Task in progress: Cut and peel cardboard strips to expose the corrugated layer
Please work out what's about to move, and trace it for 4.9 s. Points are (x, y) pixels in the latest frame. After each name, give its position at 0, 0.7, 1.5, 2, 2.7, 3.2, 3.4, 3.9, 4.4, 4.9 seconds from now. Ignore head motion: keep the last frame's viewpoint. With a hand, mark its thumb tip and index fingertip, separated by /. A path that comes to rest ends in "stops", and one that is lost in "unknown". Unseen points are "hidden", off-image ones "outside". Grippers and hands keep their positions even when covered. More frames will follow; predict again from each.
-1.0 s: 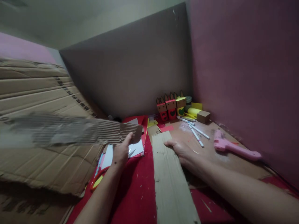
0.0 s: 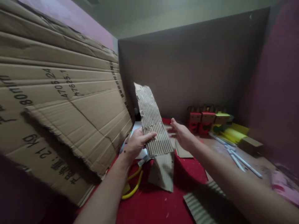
corrugated cardboard strip with printed back: (152, 121) (185, 132) (187, 169) (191, 175) (194, 182) (193, 175) (193, 173) (207, 195) (205, 199) (196, 181)
left hand: (156, 134)/(155, 130) (182, 163)/(183, 154) (178, 147)/(171, 155) (178, 149)/(172, 159) (172, 147)/(167, 153) (178, 152)/(177, 155) (189, 176)/(185, 178) (168, 138)/(171, 143) (173, 145)/(172, 149) (154, 132)/(154, 132)

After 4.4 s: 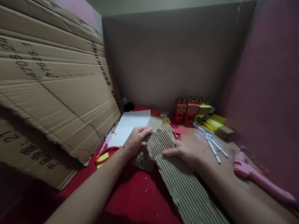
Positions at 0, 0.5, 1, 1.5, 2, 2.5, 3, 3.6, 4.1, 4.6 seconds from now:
corrugated cardboard strip with printed back: (178, 174) (172, 161) (173, 135) (159, 139) (164, 132) (164, 131) (157, 125) (150, 124) (162, 124) (177, 121)
left hand: (155, 131)/(155, 135) (139, 120)/(139, 121) (152, 124)/(154, 125) (157, 131)/(159, 126) (163, 138)/(164, 140) (163, 140)/(164, 144) (157, 131)/(157, 136) (150, 125)/(149, 129) (157, 138)/(156, 140) (158, 147)/(159, 148)
right hand: (164, 154)/(161, 150) (178, 144)/(157, 158) (169, 134)/(163, 130) (164, 145)/(165, 123) (170, 133)/(165, 134) (173, 132)/(167, 133) (179, 125)/(167, 131) (165, 146)/(160, 147) (165, 152)/(158, 146) (169, 136)/(164, 133)

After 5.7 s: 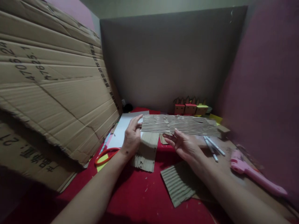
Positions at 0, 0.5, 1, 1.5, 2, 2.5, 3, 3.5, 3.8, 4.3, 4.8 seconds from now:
corrugated cardboard strip with printed back: (178, 125) (178, 127) (179, 125) (178, 127) (175, 124) (172, 124) (163, 146) (164, 145) (167, 148) (173, 154) (174, 151)
red and yellow handled scissors: (108, 156) (108, 156) (108, 156) (108, 156) (108, 156) (108, 156) (108, 156) (108, 156) (108, 156) (121, 156) (112, 159)
left hand: (141, 128)/(144, 117) (156, 134)/(156, 135) (155, 133)/(155, 133) (159, 136)/(158, 137) (156, 134)/(155, 134) (146, 124)/(148, 124) (156, 133)/(158, 135) (156, 131)/(155, 139) (142, 138)/(141, 143) (113, 165)/(118, 154) (112, 169)/(112, 156)
right hand: (174, 129)/(175, 131) (167, 137)/(166, 139) (171, 133)/(171, 135) (166, 138)/(167, 139) (170, 134)/(170, 135) (179, 127)/(182, 128) (174, 136)/(174, 131) (163, 147)/(159, 136) (167, 151)/(163, 142) (173, 147)/(170, 144) (175, 145)/(172, 141)

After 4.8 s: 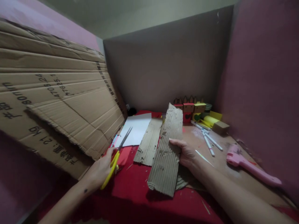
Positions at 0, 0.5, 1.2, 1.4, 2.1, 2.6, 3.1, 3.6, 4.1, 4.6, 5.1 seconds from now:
corrugated cardboard strip with printed back: (169, 146) (172, 136) (173, 136) (172, 137) (169, 142) (168, 142) (167, 142) (167, 143) (168, 142) (167, 144) (167, 145)
red and yellow handled scissors: (117, 154) (140, 163) (145, 160) (145, 160) (145, 159) (142, 160) (146, 158) (144, 157) (147, 156) (149, 152) (150, 151)
left hand: (118, 163)/(118, 153) (132, 173)/(139, 162) (139, 171)/(141, 152) (139, 170)/(143, 152) (137, 170)/(142, 153) (138, 171)/(142, 150) (141, 167)/(145, 152) (139, 166)/(144, 151) (143, 165)/(146, 151) (141, 162)/(145, 150) (142, 161)/(143, 153)
right hand: (169, 141)/(167, 138) (171, 136)/(170, 132) (169, 139)/(167, 135) (168, 140)/(167, 135) (167, 142)/(163, 139) (167, 142)/(164, 138) (165, 143)/(161, 140) (165, 143)/(162, 141) (166, 143)/(163, 141) (165, 144)/(161, 141) (164, 145)/(161, 142)

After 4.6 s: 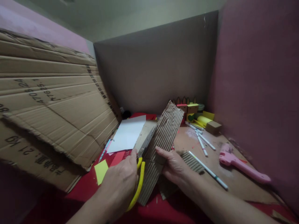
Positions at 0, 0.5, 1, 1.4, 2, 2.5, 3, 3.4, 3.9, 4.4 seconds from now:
corrugated cardboard strip with printed back: (159, 148) (159, 148) (159, 149) (158, 149) (153, 153) (142, 159) (149, 163) (149, 164) (149, 166) (145, 163)
red and yellow handled scissors: (140, 157) (140, 156) (140, 156) (140, 153) (136, 146) (126, 146) (148, 143) (150, 142) (150, 142) (145, 138)
left hand: (132, 168)/(137, 155) (133, 167)/(135, 158) (130, 167)/(136, 155) (131, 164)/(136, 152) (141, 158)/(143, 148) (129, 155)/(132, 148) (141, 151)/(144, 150) (141, 148)/(144, 149) (142, 149)/(144, 150) (139, 144)/(139, 146)
right hand: (156, 148)/(153, 145) (156, 149)/(153, 145) (156, 149)/(152, 146) (155, 150)/(151, 146) (155, 149)/(151, 146) (172, 129)/(172, 127) (170, 131)/(170, 130) (168, 133)/(168, 131) stops

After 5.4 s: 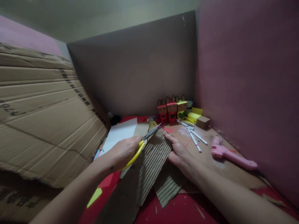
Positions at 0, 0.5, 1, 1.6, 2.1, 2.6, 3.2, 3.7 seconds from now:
corrugated cardboard strip with printed back: (144, 169) (144, 170) (141, 170) (145, 167) (153, 166) (175, 181) (170, 189) (165, 188)
red and yellow handled scissors: (143, 141) (148, 141) (126, 136) (105, 152) stops
left hand: (142, 146)/(142, 148) (142, 147)/(143, 149) (126, 141)/(123, 143) (128, 148)/(130, 134) (141, 161)/(152, 151) (135, 148)/(138, 139) (151, 155)/(150, 157) (148, 152)/(148, 162)
right hand: (163, 135)/(162, 131) (162, 135)/(162, 133) (164, 136)/(163, 132) (169, 131)/(166, 130) (163, 136)/(163, 133) (161, 152)/(154, 143) (153, 150)/(153, 153) (152, 150)/(155, 154)

